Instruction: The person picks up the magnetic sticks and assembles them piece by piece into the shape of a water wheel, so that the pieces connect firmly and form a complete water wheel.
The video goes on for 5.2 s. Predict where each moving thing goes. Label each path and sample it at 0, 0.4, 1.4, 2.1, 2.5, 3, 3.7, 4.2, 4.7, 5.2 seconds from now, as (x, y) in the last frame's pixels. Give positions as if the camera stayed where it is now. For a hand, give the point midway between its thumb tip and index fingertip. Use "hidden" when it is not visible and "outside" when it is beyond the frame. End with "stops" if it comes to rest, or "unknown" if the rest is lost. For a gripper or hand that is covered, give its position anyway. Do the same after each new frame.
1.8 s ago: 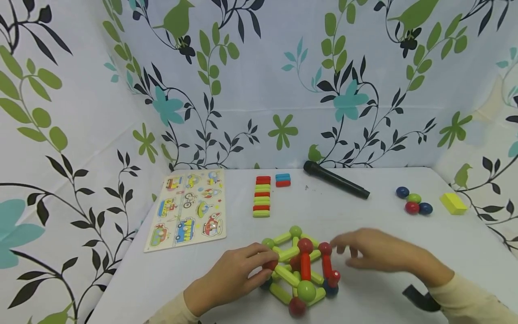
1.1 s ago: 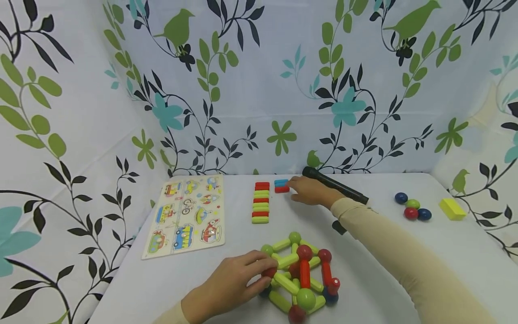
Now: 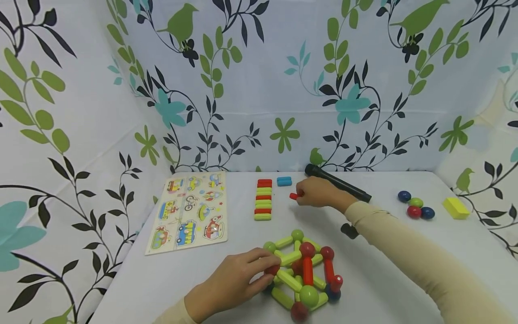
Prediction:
red magnetic stick: (295, 196) (328, 230) (320, 251) (322, 257) stops
dark blue magnetic ball: (404, 196) (404, 196) (404, 196) (404, 196) (403, 196) (375, 208) (342, 276) stops
right hand: (295, 202) (325, 233) (314, 254) (406, 188) (395, 195) (365, 208) (329, 275) (326, 267) stops

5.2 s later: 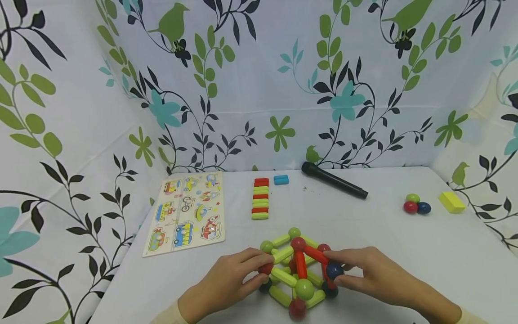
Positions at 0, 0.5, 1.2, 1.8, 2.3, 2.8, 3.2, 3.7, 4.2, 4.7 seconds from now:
light blue magnetic stick: (281, 182) (281, 182) (281, 182) (281, 182) (279, 183) (295, 193) (320, 255) (317, 285) (315, 283) (314, 281)
right hand: (321, 267) (323, 266) (323, 232) (285, 184) (277, 184) (292, 198) (317, 255) (316, 287) (315, 284) (322, 264)

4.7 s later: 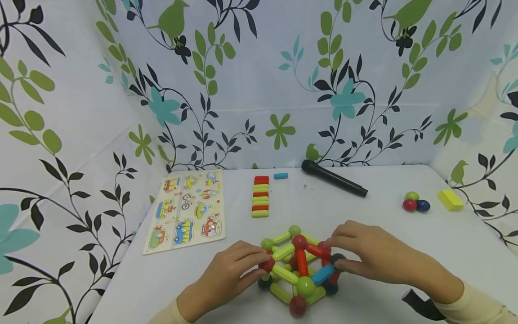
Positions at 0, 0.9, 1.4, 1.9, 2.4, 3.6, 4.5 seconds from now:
dark blue magnetic ball: (338, 262) hidden hidden (328, 274) stops
light blue magnetic stick: (281, 176) (281, 176) (281, 176) (281, 176) (281, 176) (285, 182) (325, 246)
right hand: (322, 261) (322, 275) (321, 277) (320, 236) (298, 185) (282, 182) (320, 249)

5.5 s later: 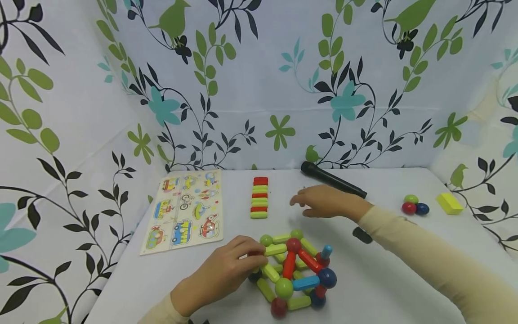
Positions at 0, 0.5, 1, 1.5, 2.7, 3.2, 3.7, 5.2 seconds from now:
lime green magnetic stick: (259, 215) (259, 215) (255, 216) (256, 216) (309, 227) (310, 236) hidden (313, 242)
red magnetic ball: (409, 208) (409, 208) (409, 208) (409, 208) (409, 208) (409, 208) (409, 208) (336, 233)
right hand: (293, 213) (253, 212) (249, 214) (251, 217) (305, 228) (307, 237) unknown

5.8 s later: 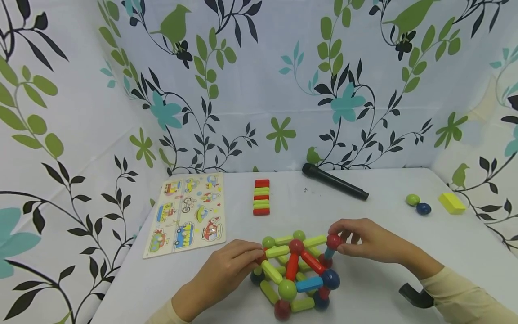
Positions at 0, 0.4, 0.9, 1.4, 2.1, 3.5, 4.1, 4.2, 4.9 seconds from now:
red magnetic stick: (261, 212) (261, 212) (261, 212) (261, 212) (261, 212) (273, 208) (330, 225) (334, 228) (339, 258)
right hand: (326, 241) (325, 243) (324, 245) (324, 244) (290, 203) (271, 213) (323, 227) (326, 230) (332, 251)

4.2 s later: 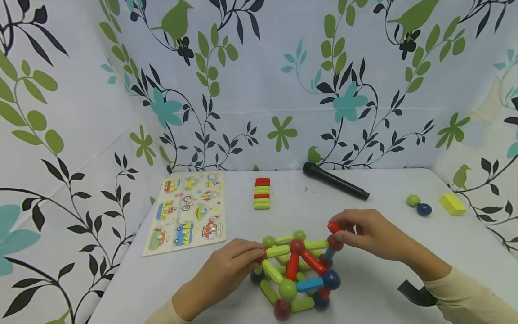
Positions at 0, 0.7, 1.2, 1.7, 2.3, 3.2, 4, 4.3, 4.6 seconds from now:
red magnetic stick: (336, 229) (340, 259) (334, 257) (332, 257) stops
left hand: (259, 259) (259, 259) (259, 259) (259, 259) (252, 249) (250, 253) stops
right hand: (327, 231) (332, 251) (327, 252) (331, 251) (330, 234) stops

